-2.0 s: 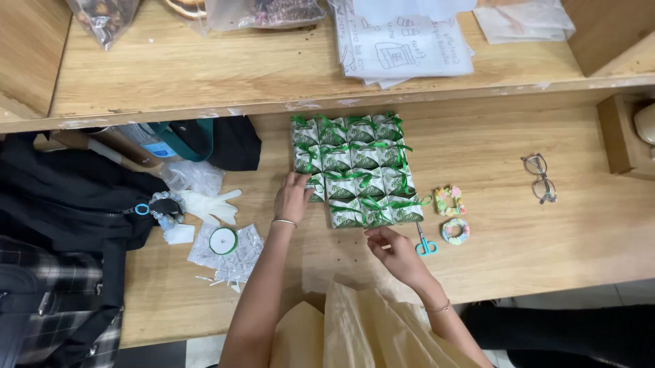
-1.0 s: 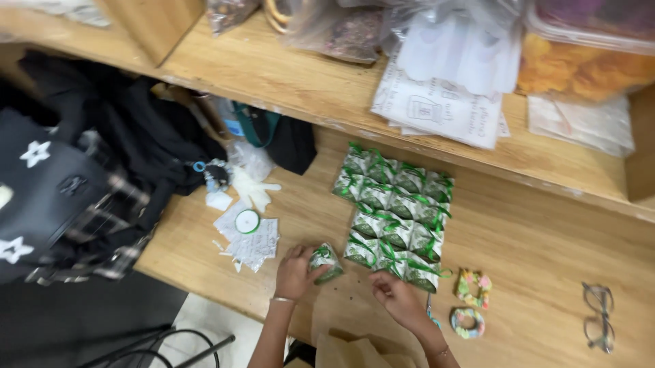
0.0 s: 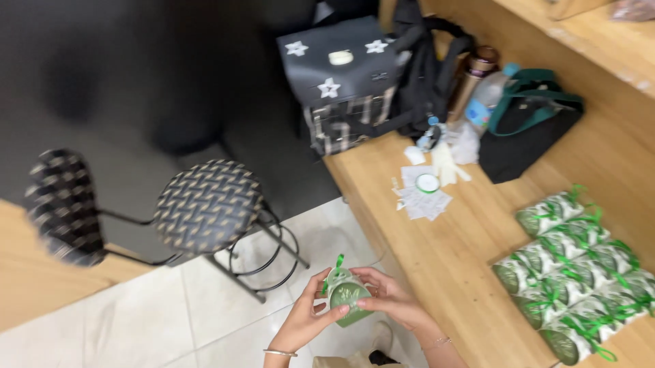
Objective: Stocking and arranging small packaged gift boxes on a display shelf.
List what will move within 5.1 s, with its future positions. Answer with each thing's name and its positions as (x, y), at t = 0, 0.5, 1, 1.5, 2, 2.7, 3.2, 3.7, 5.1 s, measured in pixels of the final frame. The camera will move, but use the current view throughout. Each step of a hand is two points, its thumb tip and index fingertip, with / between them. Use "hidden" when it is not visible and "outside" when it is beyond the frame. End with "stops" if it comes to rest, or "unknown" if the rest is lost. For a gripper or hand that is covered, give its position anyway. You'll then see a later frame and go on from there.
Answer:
green leaf-print gift box with ribbon: (348, 297) outside outside outside outside outside hidden hidden hidden
left hand: (346, 309)/(331, 273) outside outside outside outside outside unknown
right hand: (359, 304)/(348, 273) outside/(209, 350) outside outside outside outside unknown

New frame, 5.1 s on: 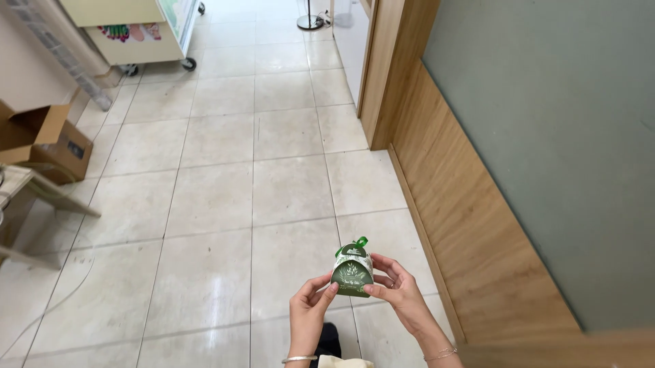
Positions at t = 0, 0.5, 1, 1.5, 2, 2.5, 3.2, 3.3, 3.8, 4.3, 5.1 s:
green leaf-print gift box with ribbon: (352, 272) (314, 115) (327, 47) (322, 6) outside outside outside outside hidden hidden outside
left hand: (334, 286)/(332, 276) (305, 145)/(305, 142) (318, 79)/(318, 78) (315, 36)/(316, 36) outside outside outside outside (372, 3)/(381, 3) (376, 6)/(383, 7) (351, 9)/(354, 11)
right hand: (367, 287)/(370, 256) (325, 138)/(334, 127) (335, 70)/(341, 64) (327, 27)/(334, 23) outside outside outside outside (386, 13)/(390, 17) (387, 21)/(388, 26) (345, 16)/(348, 19)

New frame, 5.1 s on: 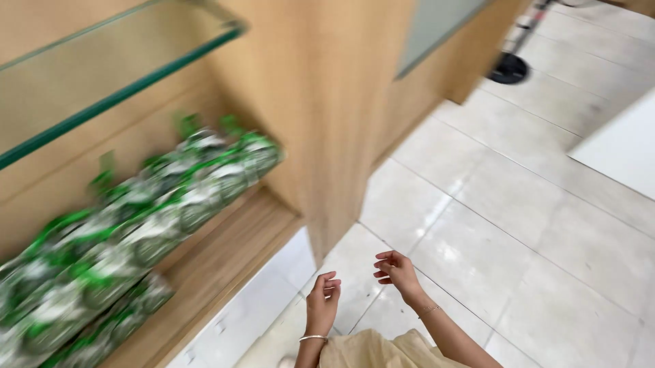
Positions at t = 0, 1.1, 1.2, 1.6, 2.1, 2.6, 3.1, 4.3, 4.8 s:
left hand: (337, 285)/(335, 276) (547, 181)/(547, 174) (555, 161)/(555, 155) (591, 102)/(591, 98) (645, 48)/(642, 46) outside outside outside outside
right hand: (382, 264)/(377, 259) (611, 212)/(605, 209) (618, 192)/(612, 189) outside outside outside outside outside outside

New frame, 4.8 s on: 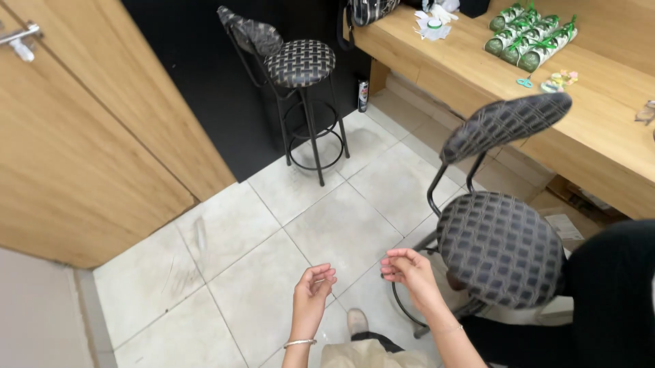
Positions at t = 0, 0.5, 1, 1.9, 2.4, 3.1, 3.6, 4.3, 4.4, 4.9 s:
green leaf-print gift box with ribbon: (500, 20) (500, 20) (500, 20) (500, 20) (500, 20) (504, 29) (485, 15) (453, 29) (443, 27) (382, 44)
left hand: (329, 277)/(329, 266) (355, 163)/(355, 158) (382, 92)/(386, 90) (460, 31)/(462, 32) (497, 13)/(501, 7) (499, 30)/(502, 26) (486, 4)/(483, 8) (457, 30)/(421, 32) (449, 31)/(414, 34) (390, 47)/(360, 55)
right hand: (394, 254)/(387, 251) (388, 154)/(383, 152) (404, 110)/(403, 108) (499, 47)/(497, 47) (509, 42)/(507, 42) (507, 49)/(506, 51) (502, 13)/(498, 19) (458, 27)/(453, 27) (448, 29)/(442, 28) (387, 44)/(378, 46)

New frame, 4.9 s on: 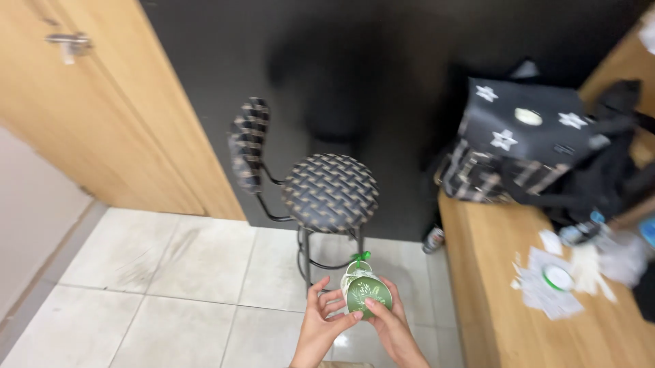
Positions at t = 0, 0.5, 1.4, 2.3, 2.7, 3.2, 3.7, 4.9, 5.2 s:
green leaf-print gift box with ribbon: (365, 291) (225, 272) outside outside outside hidden hidden hidden hidden
left hand: (359, 317)/(328, 278) (208, 296)/(192, 280) outside outside outside unknown
right hand: (372, 300)/(375, 278) (250, 258)/(234, 261) (1, 279)/(3, 296) outside outside unknown

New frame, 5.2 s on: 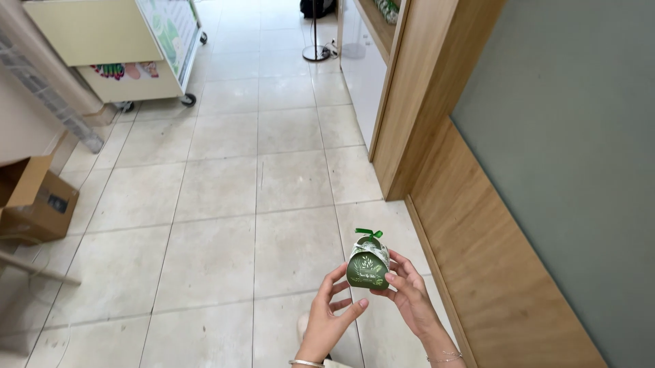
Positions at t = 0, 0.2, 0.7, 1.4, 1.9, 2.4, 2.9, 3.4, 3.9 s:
green leaf-print gift box with ribbon: (368, 265) (344, 194) (335, 114) (344, 40) (333, 6) (349, 2) (374, 11) (402, 39) hidden
left hand: (365, 302)/(345, 266) (341, 225)/(324, 191) (323, 128)/(317, 114) (336, 44)/(331, 37) (326, 6)/(325, 4) outside/(346, 0) (363, 12)/(369, 15) (392, 39)/(397, 45) (397, 49)/(404, 56)
right hand: (392, 272)/(386, 251) (361, 203)/(363, 191) (349, 121)/(351, 118) (356, 43)/(356, 46) (341, 5)/(342, 9) (352, 3)/(359, 4) (369, 10)/(380, 10) (398, 41)/(407, 40) (408, 58)/(412, 61)

